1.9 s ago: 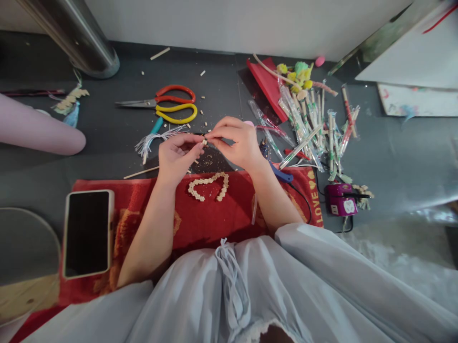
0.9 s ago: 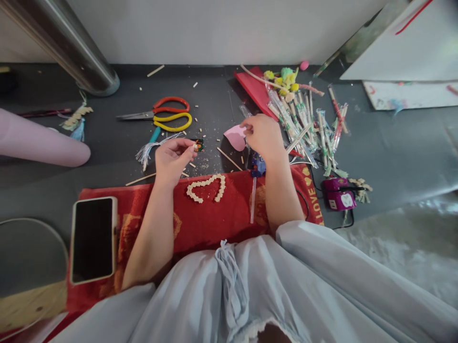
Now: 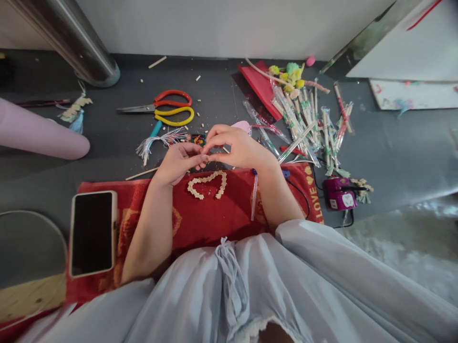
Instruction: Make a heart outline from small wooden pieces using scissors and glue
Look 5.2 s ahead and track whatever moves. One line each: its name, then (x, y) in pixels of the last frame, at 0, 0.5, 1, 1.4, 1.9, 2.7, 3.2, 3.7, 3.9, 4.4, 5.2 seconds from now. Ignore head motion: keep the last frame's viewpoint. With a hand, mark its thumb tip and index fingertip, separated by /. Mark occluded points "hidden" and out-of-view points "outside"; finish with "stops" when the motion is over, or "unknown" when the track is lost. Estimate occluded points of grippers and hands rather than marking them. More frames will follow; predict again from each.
blue hot glue gun: (270, 169) (270, 169) (270, 169) (270, 169) (270, 169) (264, 161) (282, 150) (261, 156) (254, 155) (250, 157) (248, 157)
small cluster of glued wooden pieces: (207, 156) (205, 151) (204, 148) stops
left hand: (214, 161)/(208, 157) (209, 151)/(205, 153) (208, 148)/(204, 151) (209, 151)/(203, 151) (208, 152)/(202, 150) (202, 148)/(196, 145) (203, 147)/(197, 144) stops
right hand: (206, 158)/(202, 157) (204, 153)/(205, 150) (202, 149)/(202, 148) (202, 149)/(201, 150) (206, 149)/(201, 143) (267, 170)/(269, 163) (273, 162)/(269, 153) (254, 168)/(243, 167) (246, 166)/(235, 167) (242, 168)/(233, 175) (242, 167)/(235, 178)

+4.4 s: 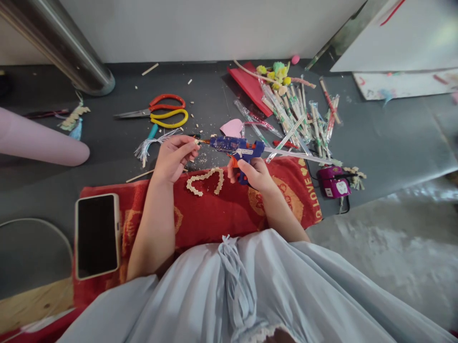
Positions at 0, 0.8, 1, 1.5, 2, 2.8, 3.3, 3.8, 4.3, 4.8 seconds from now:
blue hot glue gun: (240, 148) (239, 149) (239, 149) (239, 149) (240, 148) (240, 147) (255, 146) (260, 155) (254, 160) (254, 160)
small cluster of glued wooden pieces: (197, 142) (199, 143) (199, 143) (198, 144) (199, 142) (198, 143) (196, 141) (193, 141) (198, 146) (187, 142)
right hand: (236, 161)/(229, 170) (236, 161)/(231, 173) (236, 160)/(232, 172) (236, 160)/(233, 172) (238, 160)/(232, 172) (237, 161)/(231, 173) (247, 159)/(245, 164) (266, 167)/(268, 157) (241, 135)/(238, 139) (211, 132)/(210, 134)

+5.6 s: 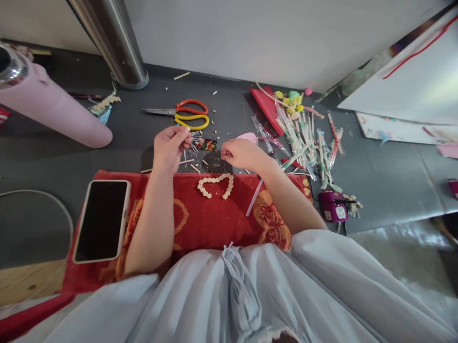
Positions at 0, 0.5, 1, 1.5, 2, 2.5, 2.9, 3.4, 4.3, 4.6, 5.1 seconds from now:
small cluster of glued wooden pieces: (188, 129) (201, 133) (206, 136) (206, 137) (209, 139) (215, 142) (214, 142) (216, 145) (216, 148) stops
tiny cut wooden piece: hidden hidden hidden (216, 132) (221, 135) (223, 143) (221, 145) (222, 143) (219, 147) stops
left hand: (189, 128)/(186, 131) (203, 135)/(197, 136) (208, 138)/(204, 138) (210, 138)/(205, 139) (213, 139)/(207, 140) (221, 143)/(212, 144) (219, 141)/(211, 143) (220, 144)/(214, 144) (219, 149)/(215, 148) stops
right hand: (224, 156)/(224, 157) (239, 144)/(234, 145) (220, 131)/(219, 132) (218, 131)/(217, 133) (224, 133)/(223, 136) (224, 144)/(225, 145) (223, 145)/(222, 141) (221, 144)/(222, 139) (224, 149)/(224, 148) stops

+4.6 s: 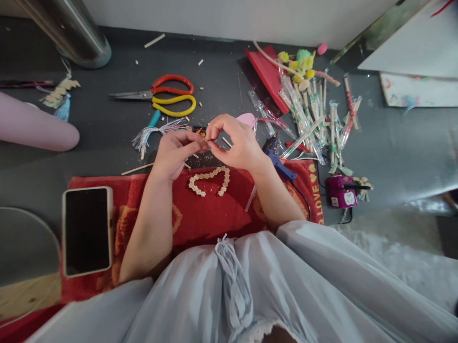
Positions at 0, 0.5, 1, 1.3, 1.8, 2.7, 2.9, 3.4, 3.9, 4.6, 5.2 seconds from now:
right hand: (213, 141)/(212, 141) (211, 142)/(214, 142) (207, 141)/(206, 137) (204, 146)/(201, 144) (202, 147)/(204, 142) (200, 151)/(205, 146) (199, 148)/(204, 143) (205, 140)/(202, 140) (203, 144)/(201, 133) (205, 138)/(202, 131) (204, 137)/(204, 136)

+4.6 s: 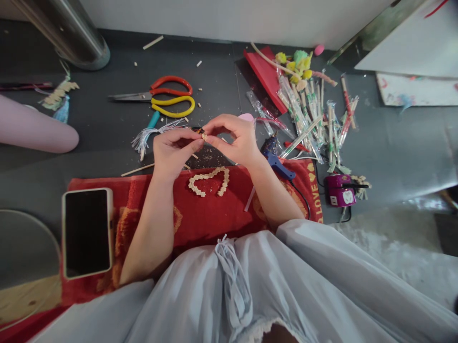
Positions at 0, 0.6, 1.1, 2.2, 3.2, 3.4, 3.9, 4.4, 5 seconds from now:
left hand: (208, 142)/(201, 138) (204, 139)/(201, 136) (209, 143)/(200, 139) (208, 141)/(200, 139) (200, 137)/(202, 130) (199, 136)/(202, 128) (203, 134)/(200, 131) (201, 133)/(198, 135) (202, 132)/(194, 137)
right hand: (205, 139)/(201, 132) (203, 138)/(204, 137) (203, 140)/(203, 141) (201, 138)/(200, 140) (200, 135)/(201, 133) stops

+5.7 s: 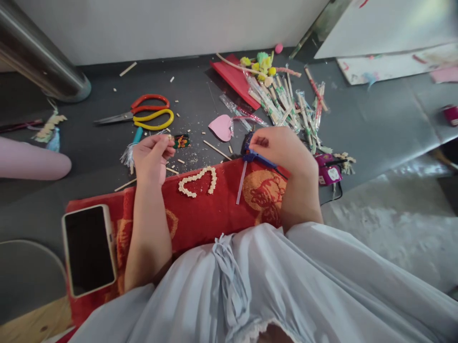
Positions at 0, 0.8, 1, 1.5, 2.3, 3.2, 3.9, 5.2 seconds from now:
blue hot glue gun: (250, 152) (250, 152) (250, 152) (250, 152) (250, 152) (252, 150) (251, 147) (211, 141)
small cluster of glued wooden pieces: (170, 136) (154, 133) (143, 133) (169, 142) (181, 155) (181, 154) (178, 151) (167, 139)
left hand: (169, 133)/(166, 139) (152, 130)/(151, 135) (143, 128)/(141, 135) (171, 145)/(168, 147) (185, 158)/(181, 157) (184, 157)/(180, 156) (180, 155)/(177, 154) (168, 135)/(166, 142)
right hand: (253, 147)/(251, 150) (225, 159)/(223, 164) (225, 160)/(224, 164) (222, 155)/(222, 157) (197, 148)/(193, 149) (261, 161)/(264, 152) (260, 158)/(259, 148) (209, 156)/(206, 162)

